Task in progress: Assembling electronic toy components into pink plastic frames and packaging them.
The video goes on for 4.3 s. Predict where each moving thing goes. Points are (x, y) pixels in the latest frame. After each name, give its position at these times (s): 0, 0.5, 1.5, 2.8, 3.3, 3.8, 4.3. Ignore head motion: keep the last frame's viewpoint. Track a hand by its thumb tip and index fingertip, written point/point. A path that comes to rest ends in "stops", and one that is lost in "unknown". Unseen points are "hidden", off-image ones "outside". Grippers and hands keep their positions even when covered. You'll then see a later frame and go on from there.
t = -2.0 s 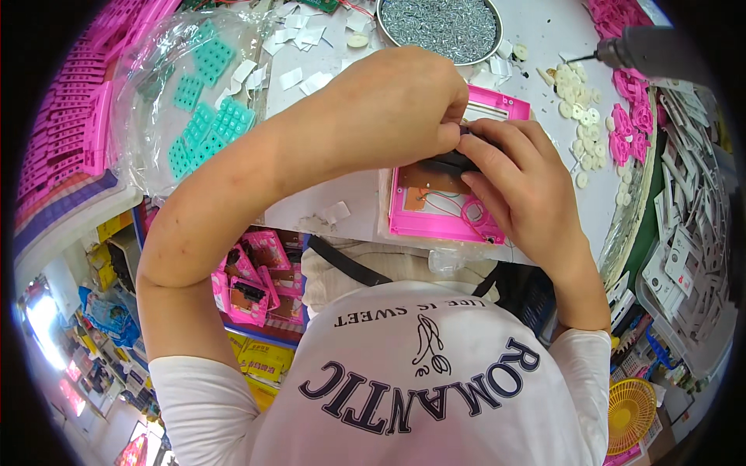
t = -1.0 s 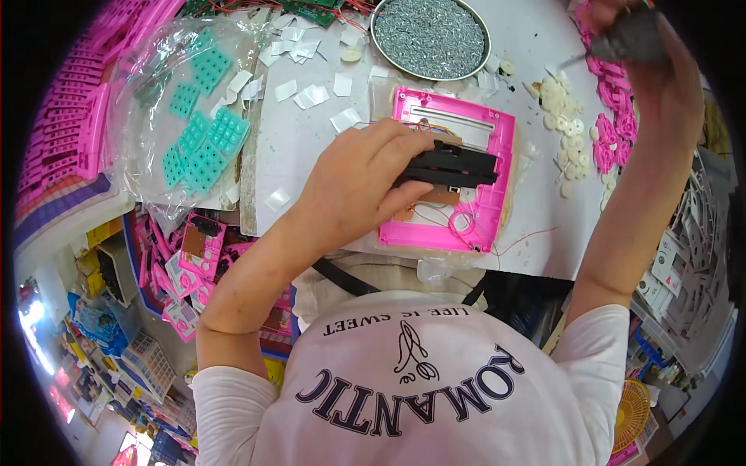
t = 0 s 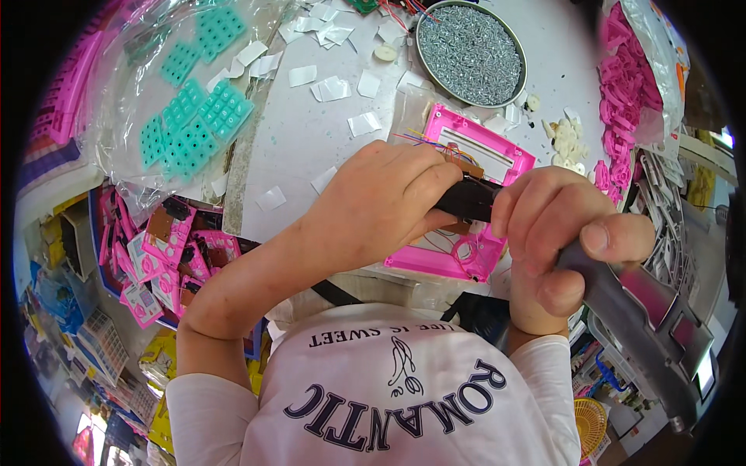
black plastic mechanism: (464, 197) (461, 197) (469, 198) (477, 145) stops
grey electric screwdriver: (629, 312) (627, 297) (683, 155) (683, 155) (683, 159) (680, 272) (675, 300)
left hand: (439, 226)/(463, 173) (440, 222)/(454, 177) (438, 220)/(458, 177) (455, 63)/(453, 50) (471, 58)/(462, 49) (501, 188)/(512, 185) (501, 201)/(510, 186)
right hand: (551, 324)/(597, 238) (522, 313)/(570, 224) (479, 233)/(506, 170) (613, 184)/(604, 105) (687, 172)/(675, 77) (682, 305)/(709, 253) (667, 330)/(693, 282)

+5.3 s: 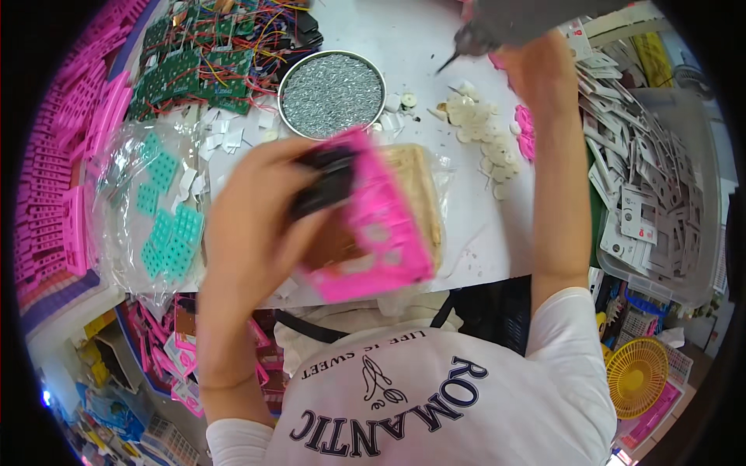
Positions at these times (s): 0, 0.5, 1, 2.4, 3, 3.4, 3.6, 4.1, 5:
pink round knob: hidden hidden (531, 100) (397, 228) (398, 229) (406, 230) (406, 230) (406, 230) hidden
pink frame with keypad grid: hidden hidden hidden hidden hidden (188, 294) (205, 276) (243, 271) (372, 183)
white printed faceplate: hidden hidden hidden hidden hidden hidden hidden (630, 66) (317, 214)
left hand: (313, 215)/(306, 185) (228, 337)/(211, 308) (432, 244)/(433, 222) (206, 195)/(219, 126) (85, 197)/(55, 180) (172, 329)/(225, 222) (198, 301)/(260, 201) (213, 243)/(215, 204) (287, 235)/(229, 180)
right hand: (519, 33)/(494, 8) (536, 63)/(538, 55) (531, 118)/(535, 108) (421, 231)/(413, 202) (407, 242)/(403, 205) (579, 128)/(585, 116) (619, 85)/(626, 84) (626, 72)/(641, 75) (370, 241)/(369, 168)

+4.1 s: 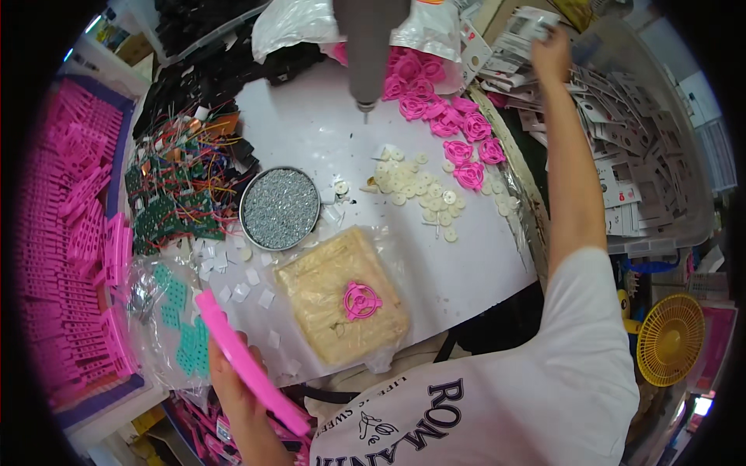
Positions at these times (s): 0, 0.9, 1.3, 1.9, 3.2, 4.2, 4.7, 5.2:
pink frame with keypad grid: (251, 363) (307, 281) (301, 296) (293, 287) (272, 297) (270, 283) (281, 271) (346, 312)
white printed faceplate: (530, 29) (282, 313) (251, 328) (292, 322) (265, 328) (270, 301) (290, 294) (326, 282)
left hand: (221, 348)/(218, 319) (267, 333)/(218, 303) (277, 341)/(188, 308) (310, 334)/(225, 299) (267, 331)/(192, 315) (208, 319)/(233, 306) (219, 311)/(229, 298) (321, 369)/(326, 353)
right hand: (529, 38)/(545, 29) (321, 323)/(308, 267) (321, 284)/(303, 260) (307, 304)/(291, 272) (343, 376)/(303, 311) (333, 345)/(312, 296) (364, 317)/(341, 288) (388, 286)/(348, 275)

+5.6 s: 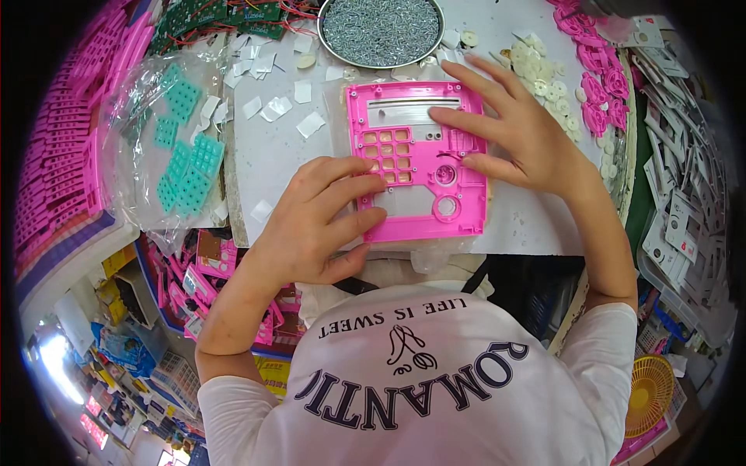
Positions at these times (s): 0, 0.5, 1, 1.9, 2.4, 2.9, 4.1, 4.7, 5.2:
grey electric screwdriver: (635, 27) (635, 27) (635, 27) (635, 27) (635, 27) outside (623, 200) (600, 216) (577, 217)
left hand: (353, 243)/(380, 213) (386, 238)/(406, 179) (406, 229)/(415, 194) (402, 240)/(407, 200) (382, 33)/(368, 34) (381, 19)/(362, 21) (440, 208)/(439, 174) (443, 210)/(438, 177) (450, 209)/(443, 169)
right hand: (469, 152)/(440, 116) (517, 126)/(514, 96) (522, 112)/(523, 95) (457, 171)/(460, 159) (465, 162)/(476, 148) unknown

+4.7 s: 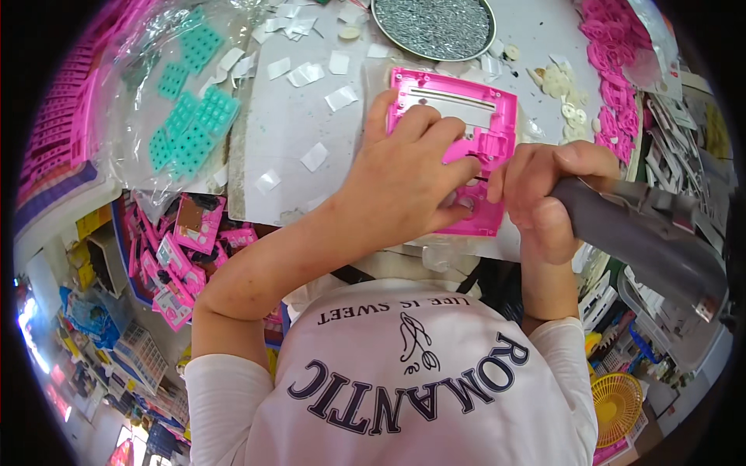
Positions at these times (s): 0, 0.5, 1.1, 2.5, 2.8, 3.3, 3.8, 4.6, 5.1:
grey electric screwdriver: (635, 239) (611, 237) (672, 150) hidden hidden hidden hidden hidden hidden
teal rubber keypad: (217, 112) (217, 112) (220, 113) (446, 203) (424, 154) (422, 147) stops
brown circuit board with wires: hidden hidden hidden hidden hidden hidden hidden (408, 46) (333, 114)
left hand: (462, 209)/(463, 176) (468, 209)/(468, 169) (232, 116)/(211, 91) (328, 198)/(309, 152) (324, 180)/(314, 141) (292, 43)/(287, 15) outside (351, 76)/(380, 39) (338, 143)/(295, 85)
right hand: (539, 220)/(562, 139) (502, 204)/(529, 164) (648, 142)/(641, 75) (447, 187)/(432, 163) (421, 137)/(416, 120) (420, 231)/(417, 135) (408, 240)/(413, 141) (423, 51)/(362, 38) (374, 124)/(348, 74)

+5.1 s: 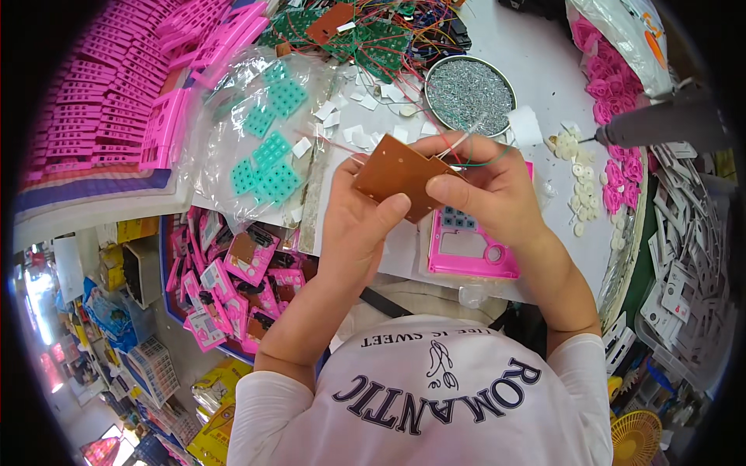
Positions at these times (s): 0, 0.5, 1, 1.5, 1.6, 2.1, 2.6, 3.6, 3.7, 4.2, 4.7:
brown circuit board with wires: (402, 177) (465, 114) (324, 130) (331, 185) (340, 184) (306, 185) (272, 178) (453, 243) (467, 257) (496, 324) (493, 252)
left hand: (405, 197)/(371, 152) (358, 187)/(327, 141) (321, 234)/(298, 219) (330, 197)/(339, 171) (339, 197)/(350, 173) (303, 194)/(309, 173) (260, 190)/(277, 174) (456, 259)/(476, 220) (459, 275)/(476, 247) (466, 333)/(480, 313) (446, 297)/(464, 254)
right hand: (432, 186)/(414, 150) (498, 127)/(484, 91) (353, 120)/(337, 91) (377, 154)/(371, 114) (385, 149)/(384, 109) (393, 90)/(381, 52) (442, 118)/(431, 107) (492, 267)/(480, 230) (497, 268)/(485, 243) (525, 321)/(531, 265) (497, 251)/(508, 234)

